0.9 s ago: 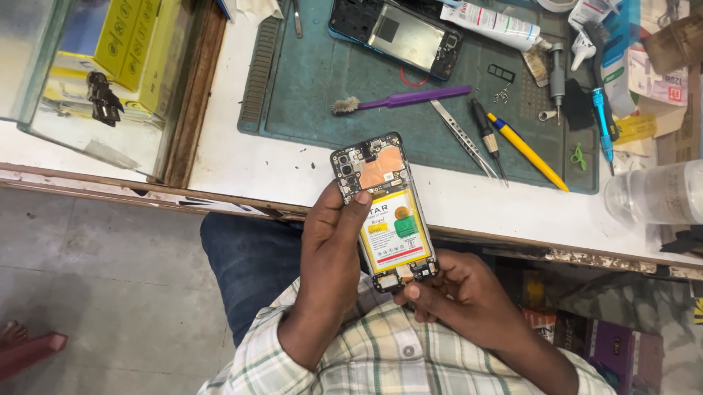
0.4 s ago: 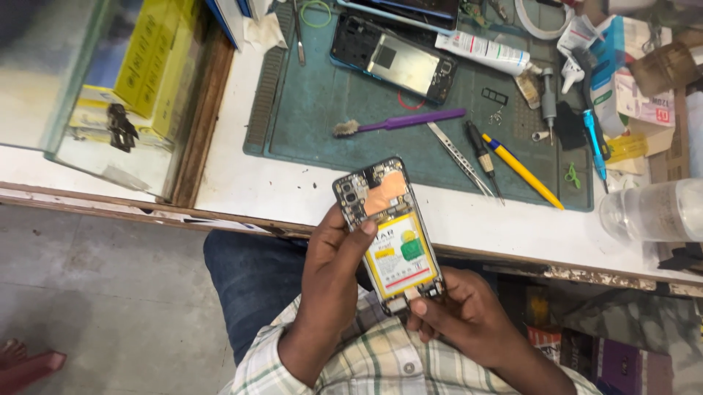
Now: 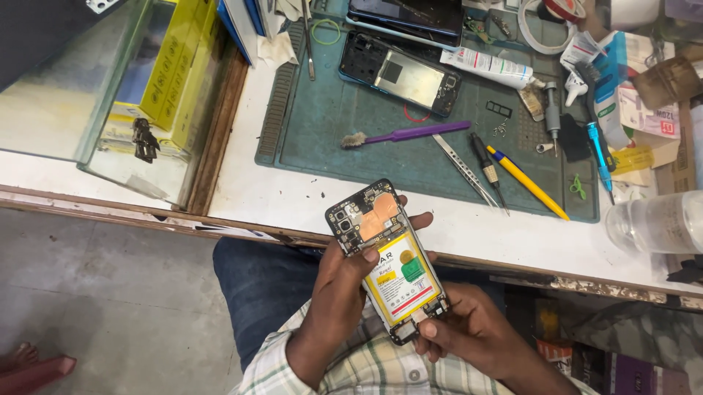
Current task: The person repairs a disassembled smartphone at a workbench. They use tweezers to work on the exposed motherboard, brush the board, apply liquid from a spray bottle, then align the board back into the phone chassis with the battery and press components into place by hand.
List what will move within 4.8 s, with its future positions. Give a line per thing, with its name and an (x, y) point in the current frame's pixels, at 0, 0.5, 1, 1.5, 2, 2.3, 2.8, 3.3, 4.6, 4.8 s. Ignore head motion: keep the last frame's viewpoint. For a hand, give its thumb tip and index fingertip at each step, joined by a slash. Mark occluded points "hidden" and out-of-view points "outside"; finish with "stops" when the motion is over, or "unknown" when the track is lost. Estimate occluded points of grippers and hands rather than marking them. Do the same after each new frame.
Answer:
opened smartphone with exposed battery: (387, 261) (385, 259) (378, 297) (398, 318) (381, 308) (381, 319) (340, 309) (333, 292) (339, 307) (342, 310)
left hand: (373, 245)/(397, 204) (372, 239)/(397, 210) (299, 278)/(392, 218) (355, 330)/(381, 244) (369, 293)/(362, 241) (361, 316)/(360, 242) (294, 349)/(344, 281) (328, 345)/(342, 312) (291, 279)/(305, 266) (304, 280)/(313, 267)
right hand: (426, 323)/(412, 319) (417, 323)/(409, 320) (432, 351)/(414, 344) (457, 344)/(426, 328) (434, 334)/(401, 332) (435, 343)/(396, 321) (394, 265)/(393, 247) (389, 256)/(378, 255) (501, 197)/(510, 173) (536, 188)/(544, 159)

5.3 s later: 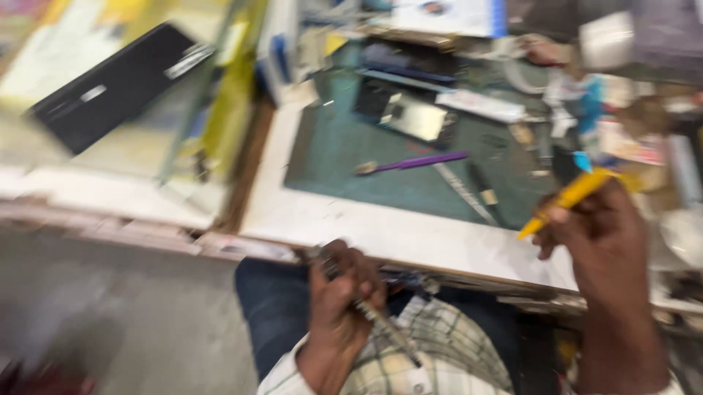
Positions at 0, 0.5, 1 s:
opened smartphone with exposed battery: (371, 312) (368, 295) (360, 288)
yellow pen with blue clip: (573, 195) (463, 249) (456, 248)
left hand: (346, 281)/(346, 272) (354, 256)/(348, 258) (348, 253)/(346, 242)
right hand: (546, 212)/(554, 197) (464, 252)/(446, 246) (427, 246)/(412, 237)

